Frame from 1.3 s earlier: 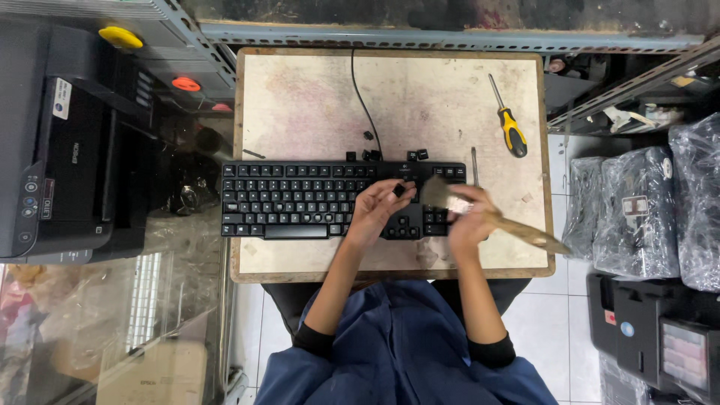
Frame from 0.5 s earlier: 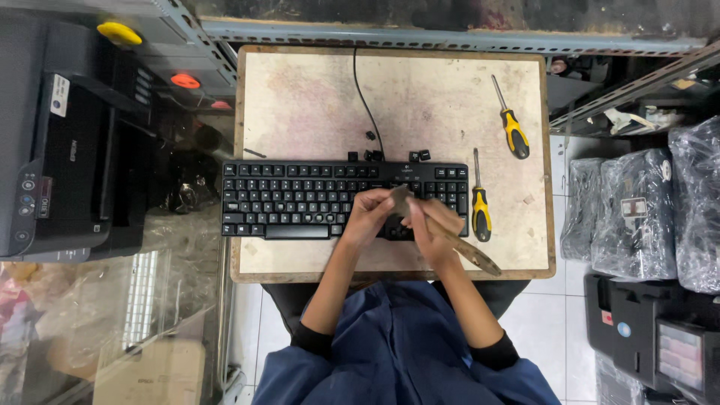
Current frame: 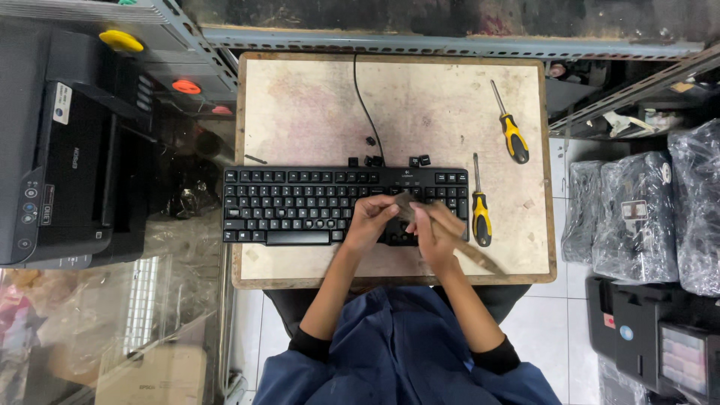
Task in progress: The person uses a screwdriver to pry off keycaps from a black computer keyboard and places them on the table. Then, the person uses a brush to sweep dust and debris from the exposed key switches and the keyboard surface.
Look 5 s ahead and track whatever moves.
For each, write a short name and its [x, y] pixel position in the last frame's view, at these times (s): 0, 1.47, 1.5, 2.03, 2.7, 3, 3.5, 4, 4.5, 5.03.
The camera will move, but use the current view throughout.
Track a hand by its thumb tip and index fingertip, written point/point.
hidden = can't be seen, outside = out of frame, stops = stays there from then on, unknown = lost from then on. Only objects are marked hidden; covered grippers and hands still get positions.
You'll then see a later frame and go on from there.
wooden-handled paintbrush: [448, 234] [466, 219] [466, 221] [452, 219] [455, 228] [470, 228] [463, 214] [412, 219] [437, 224] [415, 208]
black keycap: hidden [401, 199] [402, 200] [406, 203] [405, 202] [404, 201] [385, 188] [378, 183] [382, 185] hidden
left hand: [400, 206]/[401, 196] [402, 204]/[403, 194] [402, 204]/[403, 194] [406, 205]/[407, 196] [399, 204]/[401, 193] [399, 206]/[401, 194] [386, 194]/[386, 179] [377, 188]/[377, 173] [382, 191]/[381, 176] [396, 202]/[400, 196]
right hand: [420, 206]/[410, 209] [437, 197]/[429, 207] [434, 199]/[426, 210] [428, 194]/[422, 207] [424, 203]/[422, 214] [451, 198]/[448, 205] [432, 197]/[442, 208] [391, 219]/[403, 229] [408, 235]/[416, 244] [403, 201]/[398, 192]

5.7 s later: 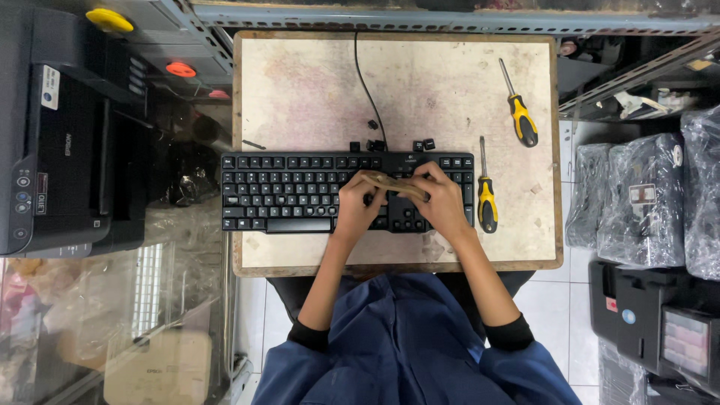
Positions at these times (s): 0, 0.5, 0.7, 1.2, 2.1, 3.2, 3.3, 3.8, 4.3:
wooden-handled paintbrush: [405, 189] [405, 187] [405, 187] [407, 188] [410, 158] [477, 153] stops
left hand: [387, 183]/[385, 195] [394, 192]/[394, 183] [392, 194]/[392, 183] [393, 194]/[393, 181] [393, 191]/[385, 174] [398, 177]/[394, 161] [402, 158]/[397, 154] [415, 147]/[423, 133] [409, 142]/[419, 125]
right hand: [404, 188]/[405, 184] [403, 191]/[406, 189] [403, 191]/[407, 186] [403, 189]/[407, 188] [401, 190]/[419, 183] [445, 160]/[458, 168] stops

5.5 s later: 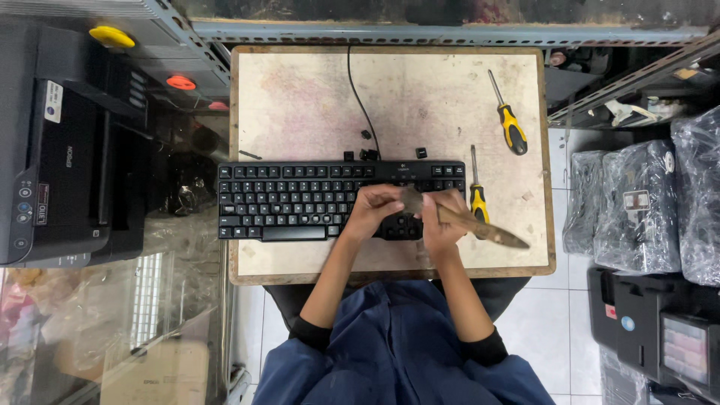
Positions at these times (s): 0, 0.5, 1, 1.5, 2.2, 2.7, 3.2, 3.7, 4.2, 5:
wooden-handled paintbrush: [464, 220] [443, 231] [450, 221] [470, 225] [472, 219] [483, 188] [427, 200] [418, 200] [405, 205] [406, 209]
black keycap: [403, 199] [403, 198] [403, 197] [404, 196] [408, 197] [405, 198] [405, 198] [392, 188] [395, 190] hidden
left hand: [405, 205]/[404, 190] [401, 199]/[400, 183] [404, 203]/[401, 185] [404, 202]/[402, 185] [407, 204]/[405, 187] [408, 204]/[407, 187] [404, 205]/[405, 187] [387, 193]/[388, 183] [377, 192]/[380, 184] [393, 202]/[396, 194]
right hand: [430, 188]/[424, 203] [414, 205]/[413, 210] [418, 195]/[421, 202] [441, 195]/[434, 202] [439, 189]/[435, 194] [465, 170]/[455, 192] [409, 200]/[408, 191] [410, 198]/[410, 190] [407, 200]/[401, 197] [407, 203]/[407, 202]

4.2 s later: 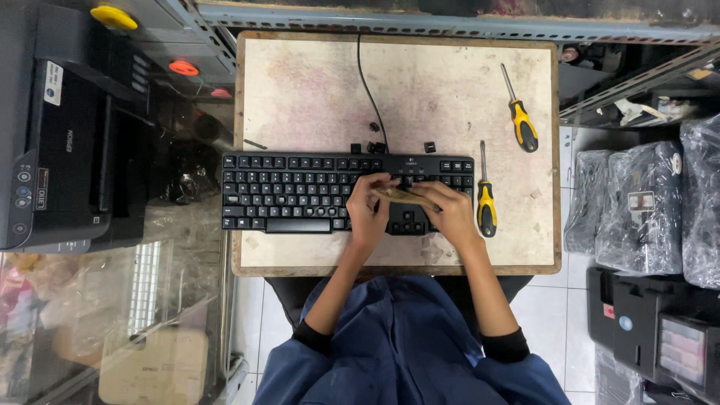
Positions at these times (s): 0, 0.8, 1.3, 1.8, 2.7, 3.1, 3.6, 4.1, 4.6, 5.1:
wooden-handled paintbrush: [412, 199] [413, 204] [413, 205] [409, 210] [499, 191] [501, 194] [493, 192] [490, 205] [488, 218] [477, 217]
black keycap: [430, 147] [430, 147] [430, 147] [430, 147] [429, 145] [430, 132] [413, 176] [419, 181] [419, 182] [411, 186]
left hand: [384, 186]/[387, 177] [400, 196]/[404, 188] [407, 200]/[408, 188] [408, 208]/[408, 190] [427, 151]/[432, 134] [432, 136]/[436, 116] [409, 178]/[417, 168] [415, 184]/[419, 178] [415, 184]/[420, 181] [415, 185]/[420, 186]
right hand: [414, 194]/[408, 191] [414, 197]/[414, 197] [411, 201]/[417, 203] [409, 209]/[415, 203] [480, 173]/[459, 179] [481, 177]/[462, 175] [483, 171]/[465, 175] [467, 172]/[458, 179] [467, 181]/[459, 184] [442, 189]/[435, 191]

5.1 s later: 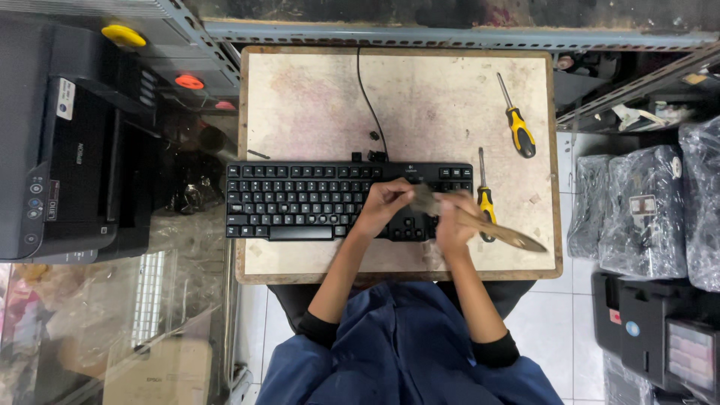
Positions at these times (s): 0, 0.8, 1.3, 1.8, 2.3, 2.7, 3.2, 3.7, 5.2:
wooden-handled paintbrush: [477, 223] [486, 216] [470, 224] [463, 221] [443, 205] [431, 205] [428, 194] [428, 198] [417, 165]
left hand: [416, 192]/[420, 193] [414, 190]/[418, 188] [410, 191]/[417, 191] [415, 199]/[420, 194] [417, 200]/[421, 191] [418, 199]/[415, 177] [389, 190]/[391, 182] [411, 201]/[409, 185] [416, 199]/[422, 215]
right hand: [443, 196]/[435, 198] [463, 188]/[443, 201] [435, 195]/[433, 200] [435, 190]/[436, 193] [429, 202]/[426, 193] [427, 202]/[424, 194] [427, 202]/[429, 193] [424, 203]/[431, 199] [435, 188]/[430, 182]

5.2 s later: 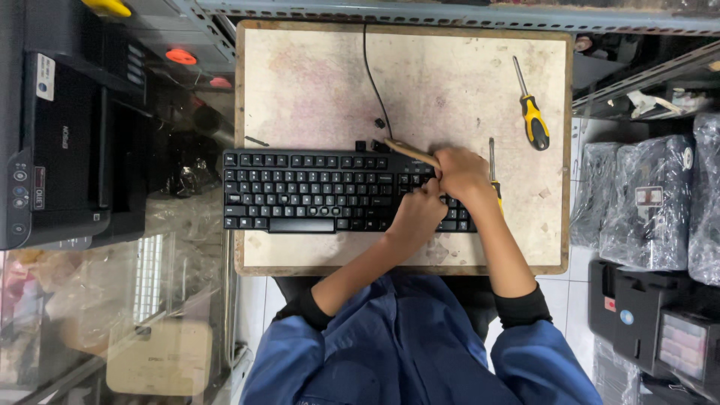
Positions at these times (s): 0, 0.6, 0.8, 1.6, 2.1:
wooden-handled paintbrush: [425, 159] [432, 164] [440, 170] [445, 172] [518, 208]
black keycap: [360, 145] [360, 145] [360, 145] [361, 135] [393, 179]
left hand: [423, 195]/[429, 213] [420, 211]/[425, 197] [384, 185]/[388, 182] [361, 136]/[366, 130] [386, 179]/[392, 172]
right hand: [443, 184]/[437, 177] [438, 192]/[443, 182] [427, 204]/[451, 189] [426, 203]/[456, 193] [518, 192]/[487, 200]

